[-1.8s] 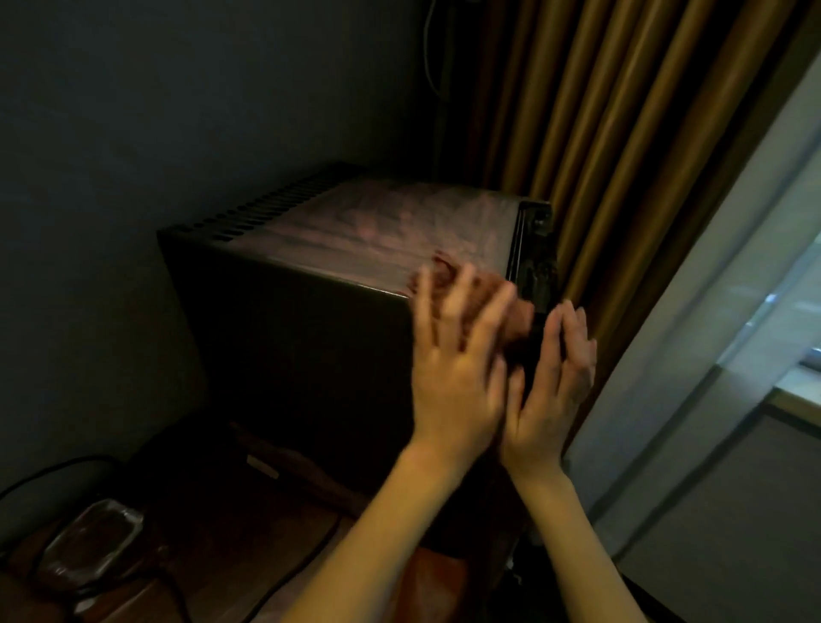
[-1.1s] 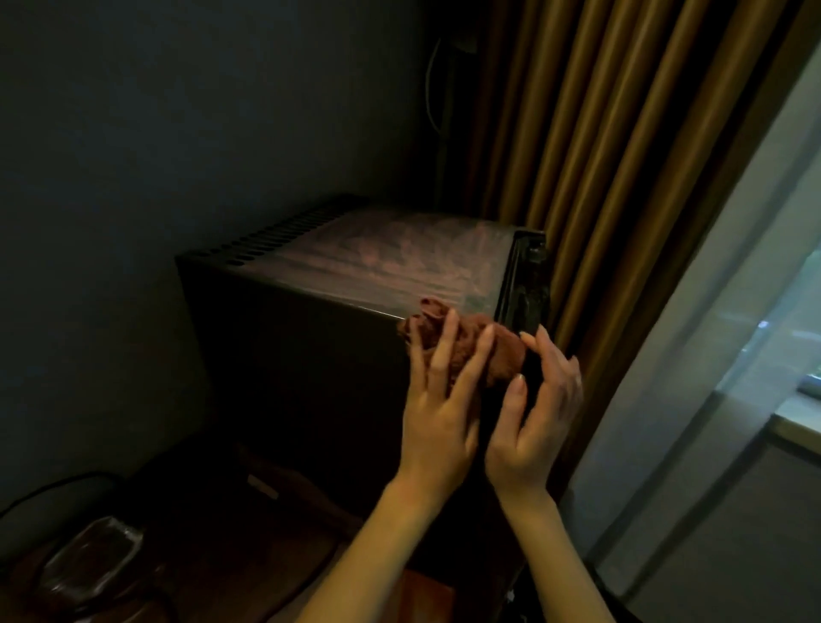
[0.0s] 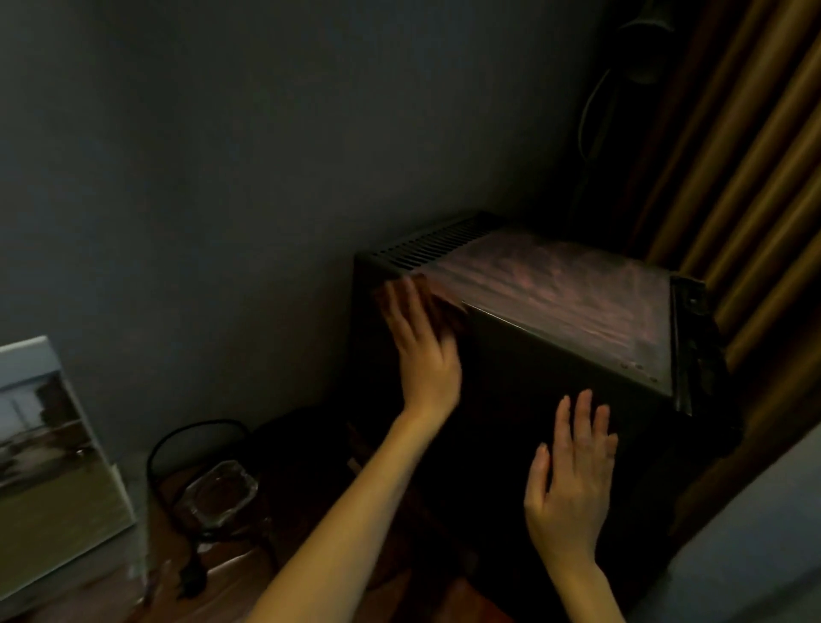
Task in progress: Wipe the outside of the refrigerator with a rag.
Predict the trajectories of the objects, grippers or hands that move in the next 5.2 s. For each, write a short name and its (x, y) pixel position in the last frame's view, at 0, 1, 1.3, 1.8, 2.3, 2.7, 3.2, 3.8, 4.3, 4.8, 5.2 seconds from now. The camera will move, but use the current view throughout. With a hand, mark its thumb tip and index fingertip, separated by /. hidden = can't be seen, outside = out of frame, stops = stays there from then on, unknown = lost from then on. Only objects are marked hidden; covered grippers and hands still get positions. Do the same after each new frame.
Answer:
reddish-brown rag: (423, 302) hidden hidden hidden hidden (356, 460) (390, 491) (374, 472) (403, 479) (461, 571) (503, 506)
left hand: (440, 326)/(402, 285) (292, 453)/(322, 465) (299, 470)/(341, 477) (308, 466)/(335, 468) (297, 472)/(336, 478) (316, 465)/(355, 465) (313, 448)/(349, 459) (329, 485)/(358, 499) (358, 493)/(387, 508) (382, 532)/(400, 553) (433, 560)/(451, 581)
right hand: (544, 444)/(574, 398) (356, 378)/(325, 340) (344, 443)/(323, 408) (368, 509)/(336, 488) (341, 472)/(318, 439) (373, 495)/(350, 467) (392, 537)/(366, 496) (383, 507)/(367, 473) (416, 519)/(398, 489) (490, 605)/(457, 586) (542, 545)/(533, 528)

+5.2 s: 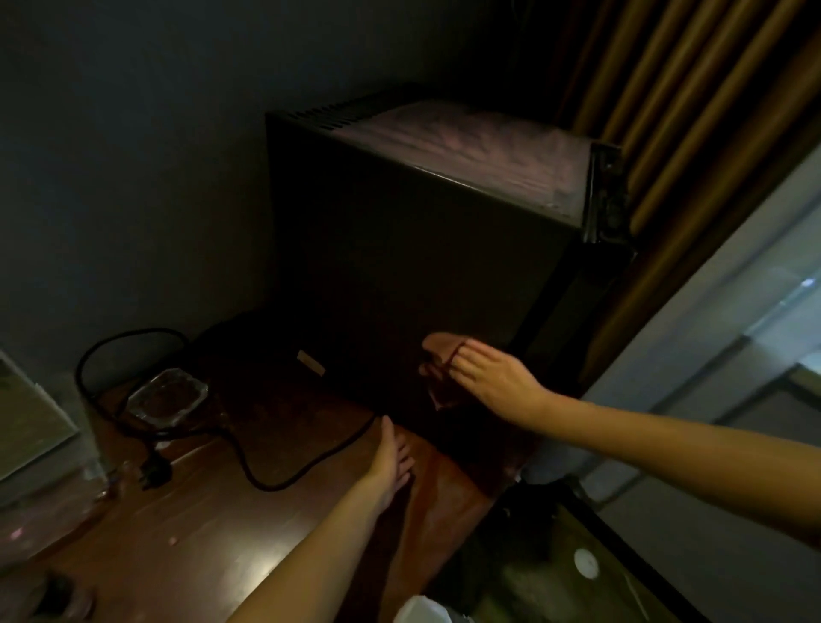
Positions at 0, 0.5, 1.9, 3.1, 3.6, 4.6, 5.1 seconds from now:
reddish-brown rag: (444, 364) (410, 421) (448, 392) (258, 166) (339, 226) (300, 286) (449, 400)
left hand: (386, 418)/(403, 435) (401, 453)/(402, 458) (489, 407)/(433, 386) (290, 187)/(260, 173) (390, 252)/(377, 208) (323, 276)/(285, 286) (435, 378)/(453, 388)
right hand: (477, 386)/(470, 379) (436, 444)/(411, 428) (485, 434)/(459, 397) (550, 259)/(585, 223) (542, 266)/(576, 225) (559, 289)/(613, 263) (552, 296)/(610, 268)

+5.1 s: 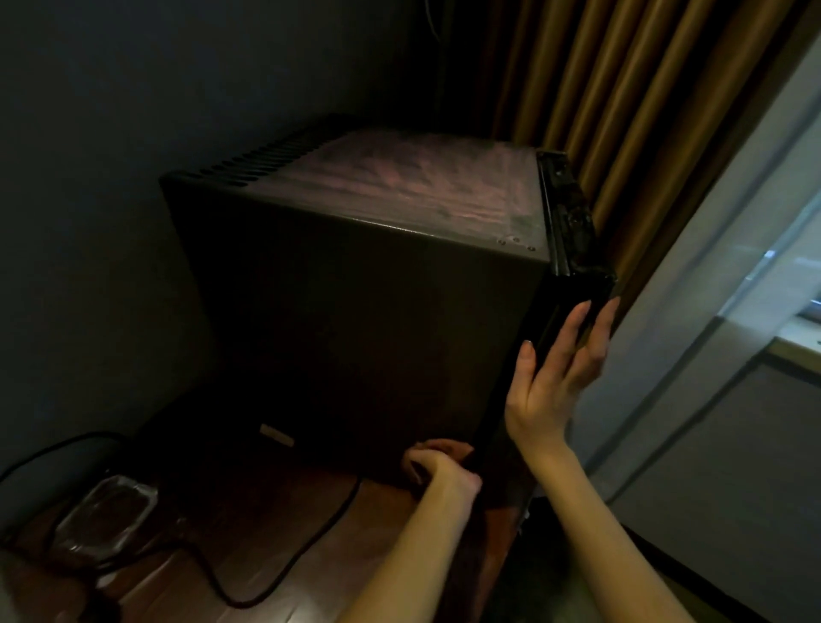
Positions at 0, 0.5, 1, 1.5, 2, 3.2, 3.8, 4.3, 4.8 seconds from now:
reddish-brown rag: (437, 456) (265, 386) (374, 442) (246, 306) (459, 384) (274, 372) (315, 433) (424, 433) (373, 294)
left hand: (417, 432)/(439, 442) (243, 374)/(273, 370) (345, 428)/(375, 430) (293, 305)/(285, 316) (422, 369)/(454, 362) (244, 341)/(283, 348) (284, 415)/(319, 417) (409, 395)/(426, 405) (453, 307)/(385, 290)
right hand: (530, 335)/(591, 302) (527, 349)/(587, 317) (526, 349)/(583, 315) (523, 353)/(581, 317) (572, 362)/(641, 325) (479, 399)/(526, 353) (467, 391)/(517, 349) (501, 402)/(524, 357) (518, 387)/(533, 347)

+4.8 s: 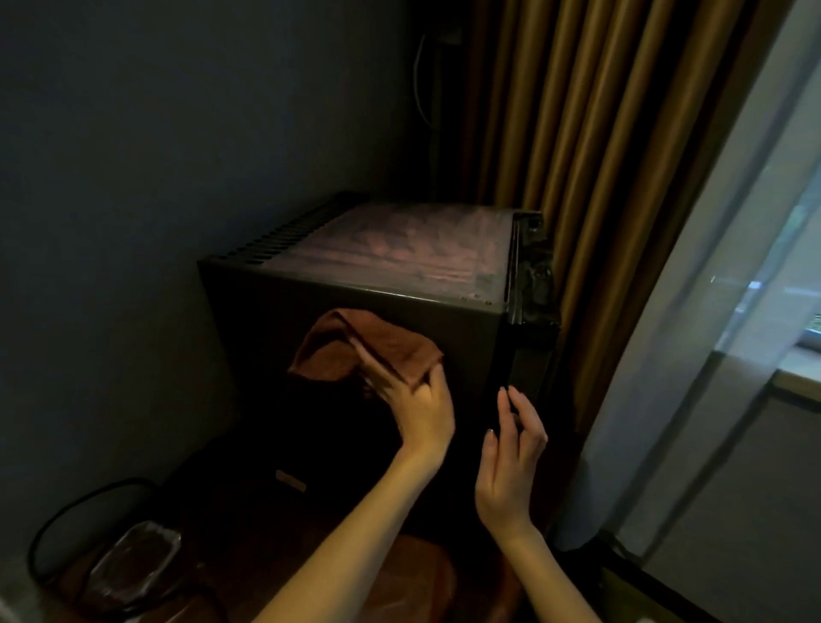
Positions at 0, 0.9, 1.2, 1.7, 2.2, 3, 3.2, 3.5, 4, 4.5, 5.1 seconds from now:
reddish-brown rag: (364, 344) (488, 389) (517, 335) (484, 466) (451, 558) (493, 546) (495, 532) (476, 487) (348, 424) (200, 281) (280, 279)
left hand: (430, 353)/(377, 340) (483, 398)/(480, 352) (540, 361)/(523, 305) (491, 515)/(492, 458) (432, 542)/(443, 542) (468, 528)/(475, 518) (475, 514)/(490, 512) (456, 475)/(472, 466) (350, 411)/(373, 419) (203, 332)/(188, 309) (271, 329)/(266, 318)
right hand: (492, 422)/(504, 385) (562, 428)/(568, 388) (566, 433)/(572, 392) (581, 458)/(587, 417) (550, 512)/(544, 482) (547, 495)/(542, 469) (528, 497)/(522, 474) (509, 497)/(511, 462) (361, 460)/(343, 403) (218, 299)/(188, 281) (298, 322)/(277, 310)

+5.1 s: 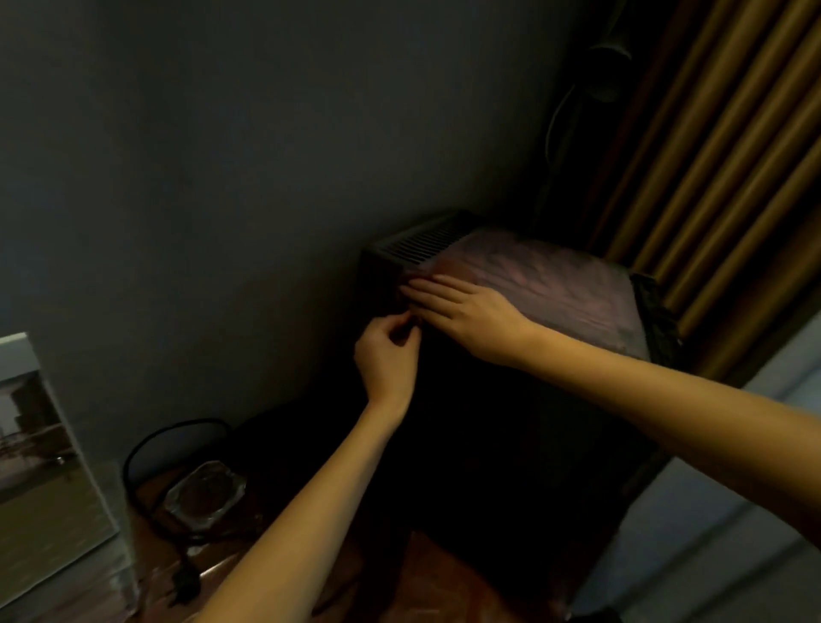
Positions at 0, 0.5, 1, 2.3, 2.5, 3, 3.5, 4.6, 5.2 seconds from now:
reddish-brown rag: (434, 283) (616, 380) (572, 372) (510, 405) (570, 443) (564, 459) (435, 403) (447, 455) hidden
left hand: (413, 325)/(409, 314) (573, 411)/(571, 397) (526, 394)/(527, 377) (519, 480)/(485, 420) (581, 529)/(538, 457) (579, 541)/(531, 469) (437, 459)/(411, 408) (446, 527)/(426, 458) (526, 596)/(499, 529)
right hand: (442, 326)/(418, 309) (624, 419)/(584, 379) (555, 404)/(537, 363) (520, 433)/(484, 403) (581, 469)/(545, 439) (577, 481)/(536, 453) (439, 431)/(411, 401) (462, 483)/(438, 449) unknown

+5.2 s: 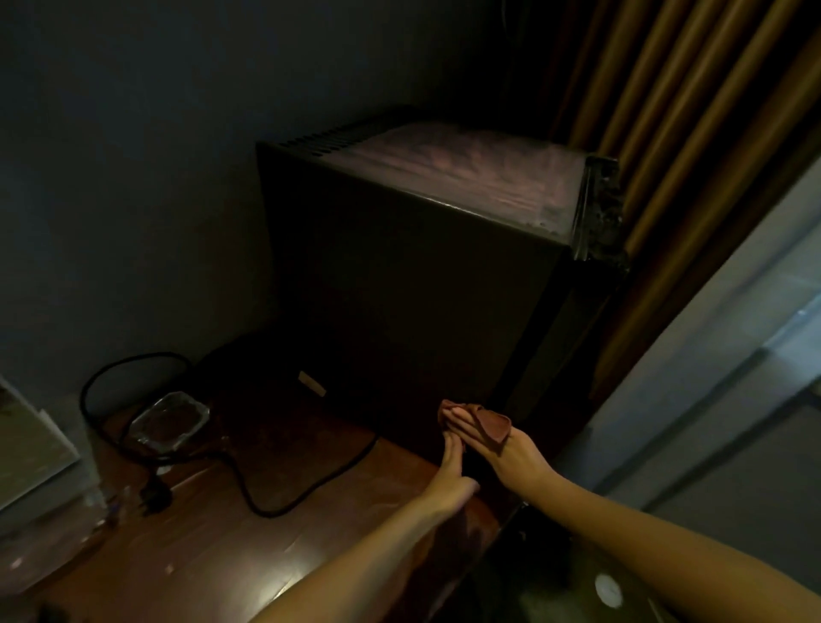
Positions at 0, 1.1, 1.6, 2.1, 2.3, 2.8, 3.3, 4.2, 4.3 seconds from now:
reddish-brown rag: hidden hidden hidden (482, 460) (509, 443) (673, 324) (605, 262) (615, 200) (617, 191)
left hand: (472, 484)/(451, 429) (296, 374)/(294, 372) (363, 427)/(370, 426) (405, 528)/(412, 493) (404, 516)/(410, 491) (507, 411)/(529, 370) (624, 309)/(590, 254) (616, 240)/(604, 239) (617, 242)/(603, 247)

